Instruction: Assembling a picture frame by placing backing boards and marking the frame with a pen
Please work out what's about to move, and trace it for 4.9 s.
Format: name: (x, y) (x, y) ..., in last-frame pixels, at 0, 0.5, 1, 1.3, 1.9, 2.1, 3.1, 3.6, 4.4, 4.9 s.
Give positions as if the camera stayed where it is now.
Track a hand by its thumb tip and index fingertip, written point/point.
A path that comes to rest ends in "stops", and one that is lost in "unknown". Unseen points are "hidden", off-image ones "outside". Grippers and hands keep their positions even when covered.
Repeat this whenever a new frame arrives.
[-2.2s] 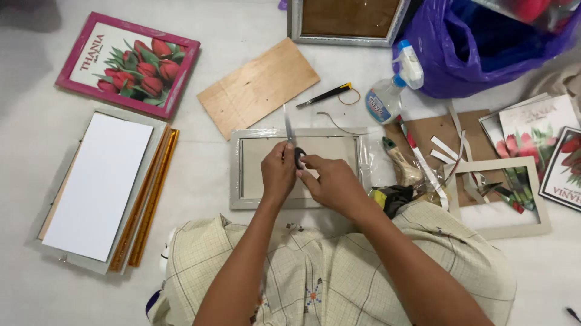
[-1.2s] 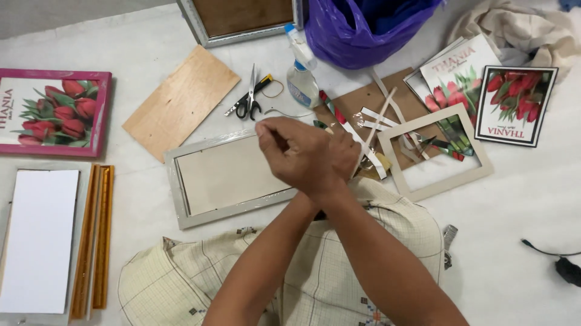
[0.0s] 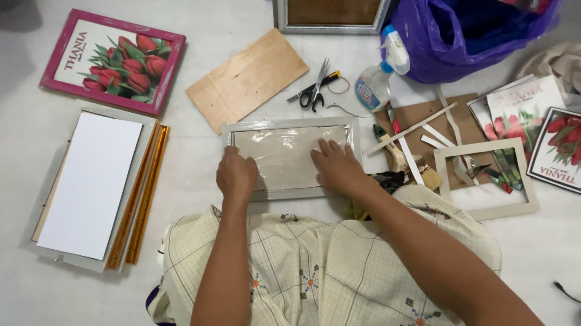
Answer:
clear plastic sheet: (289, 154) (290, 158) (284, 161) (287, 160) (289, 160) (288, 159) (290, 156) (287, 163) (284, 165) (289, 179)
plywood backing board: (248, 81) (248, 81) (248, 81) (248, 81) (248, 81) (248, 81) (248, 81) (242, 85) (233, 81) (264, 132)
left hand: (247, 162)/(237, 153) (305, 176)/(286, 149) (299, 188)/(278, 151) (297, 188)/(272, 150) (271, 192)/(263, 151) (249, 190)/(253, 167) (272, 172)/(261, 156) (231, 116)/(208, 129) (184, 105)/(180, 104) (193, 149)/(190, 146)
right hand: (322, 177)/(313, 152) (321, 182)/(315, 151) (330, 177)/(317, 147) (330, 181)/(320, 147) (324, 181)/(319, 142) (324, 180)/(319, 140) (320, 179)/(312, 145) (313, 186)/(309, 154) (312, 185)/(310, 156) (347, 113)/(333, 119)

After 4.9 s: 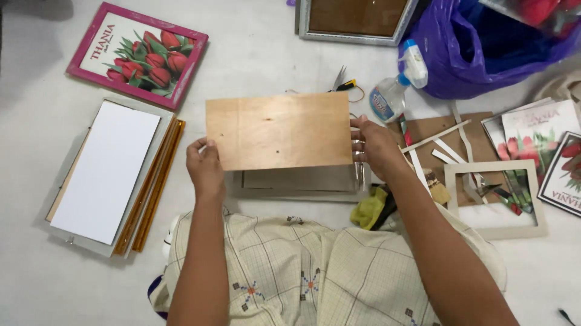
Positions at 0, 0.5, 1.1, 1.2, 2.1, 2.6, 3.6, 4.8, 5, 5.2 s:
clear plastic sheet: (300, 179) (274, 154) (265, 162) (264, 161) (256, 171) (335, 200) stops
plywood backing board: (279, 131) (366, 130) (344, 152) (342, 153) (333, 159) (323, 164) (312, 163) (309, 160) stops
left hand: (208, 143)/(205, 140) (301, 182)/(289, 155) (264, 177)/(262, 148) (261, 174)/(259, 147) (266, 168)/(250, 156) (260, 167)/(250, 160) (259, 166)/(249, 158) (260, 170)/(245, 152) (260, 171)/(245, 153) (252, 171)/(244, 156)
right hand: (363, 117)/(349, 123) (434, 129)/(432, 116) (389, 154)/(396, 145) (387, 157)/(396, 150) (373, 161)/(395, 146) (369, 165)/(383, 152) (359, 167)/(370, 158) (337, 186)/(355, 144) (336, 182)/(355, 142) (355, 157)/(375, 135)

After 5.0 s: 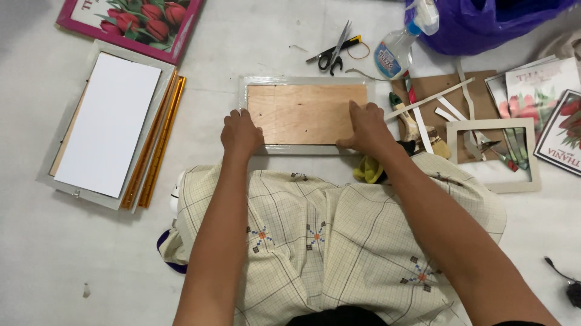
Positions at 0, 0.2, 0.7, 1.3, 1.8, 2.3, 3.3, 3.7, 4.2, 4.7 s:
plywood backing board: (308, 115) (307, 114) (312, 116) (312, 115) (313, 117) (317, 114) (363, 64) (299, 89) (296, 94) (336, 109)
left hand: (257, 131)/(243, 112) (249, 130)/(241, 115) (250, 119)/(238, 117) (247, 119)/(238, 117) (248, 119)/(239, 117) (248, 118)/(239, 116) (225, 92)/(281, 100) (220, 101)/(226, 90) (233, 89)/(229, 77) (257, 114)/(221, 100)
right hand: (334, 141)/(354, 102) (354, 118)/(374, 96) (365, 115)/(370, 108) (364, 106)/(370, 101) (367, 107)/(369, 104) (374, 102)/(377, 98) (458, 60)/(449, 60) (397, 92)/(395, 58) (390, 66)/(368, 83) (394, 94)/(398, 88)

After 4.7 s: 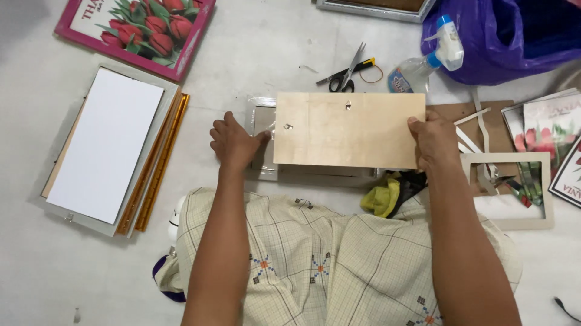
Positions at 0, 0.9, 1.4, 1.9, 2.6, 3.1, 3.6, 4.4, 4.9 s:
plywood backing board: (350, 129) (330, 141) (332, 142) (347, 143) (341, 144) (323, 143) (317, 142) stops
left hand: (268, 134)/(231, 117) (262, 134)/(233, 117) (261, 134)/(235, 117) (260, 135)/(235, 117) (259, 135)/(241, 118) (272, 139)/(243, 116) stops
right hand: (412, 118)/(416, 112) (364, 147)/(396, 123) (369, 148)/(399, 124) (384, 147)/(411, 124) (375, 149)/(403, 128) (360, 148)/(389, 126) (357, 152)/(382, 125) (354, 154)/(383, 124) (358, 176)/(368, 131)

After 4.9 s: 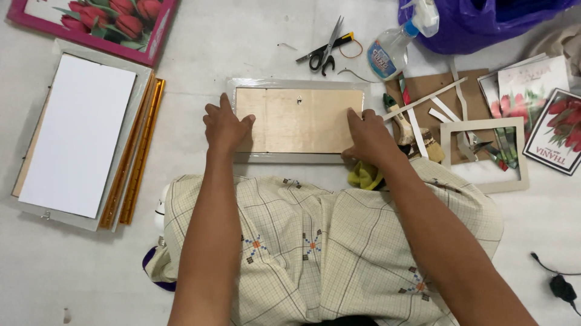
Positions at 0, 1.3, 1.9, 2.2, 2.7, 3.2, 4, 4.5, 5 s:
plywood backing board: (300, 120) (300, 120) (298, 123) (297, 122) (302, 128) (312, 142) stops
long grey picture frame: (300, 121) (300, 121) (300, 121) (296, 120) (303, 127) (326, 149) (330, 146) stops
left hand: (251, 118)/(223, 99) (252, 117)/(222, 98) (251, 118)/(220, 99) (253, 113)/(221, 98) (225, 84)/(209, 102) (352, 108)/(366, 99) (349, 98)/(350, 98) (357, 95)/(346, 109) (353, 94)/(342, 110)
right hand: (343, 155)/(351, 110) (351, 140)/(362, 104) (338, 124)/(353, 90) (336, 122)/(352, 88) (373, 99)/(375, 99) (381, 121)/(387, 120) (382, 126)/(392, 118) stops

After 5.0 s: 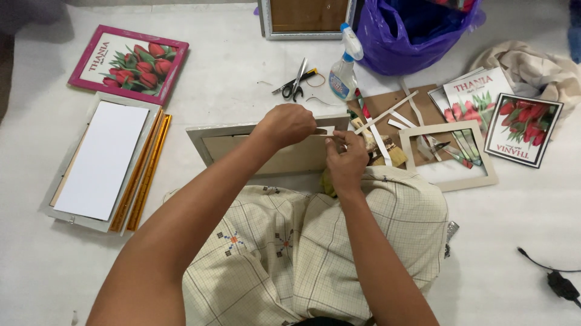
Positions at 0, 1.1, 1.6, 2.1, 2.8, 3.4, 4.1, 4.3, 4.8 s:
plywood backing board: (272, 154) (274, 147) (274, 142) (273, 152) (266, 152) (261, 149) stops
left hand: (301, 116)/(294, 129) (297, 130)/(303, 107) (224, 155)/(196, 152) (225, 164)/(201, 158) (284, 158)/(255, 141) (321, 160)/(281, 138) stops
right hand: (327, 140)/(333, 133) (326, 139)/(342, 130) (328, 130)/(334, 122) (327, 147)/(336, 128) (325, 154)/(331, 132) (327, 150)/(329, 139) (313, 149)/(326, 141) (313, 151)/(326, 142) (315, 153)/(325, 141)

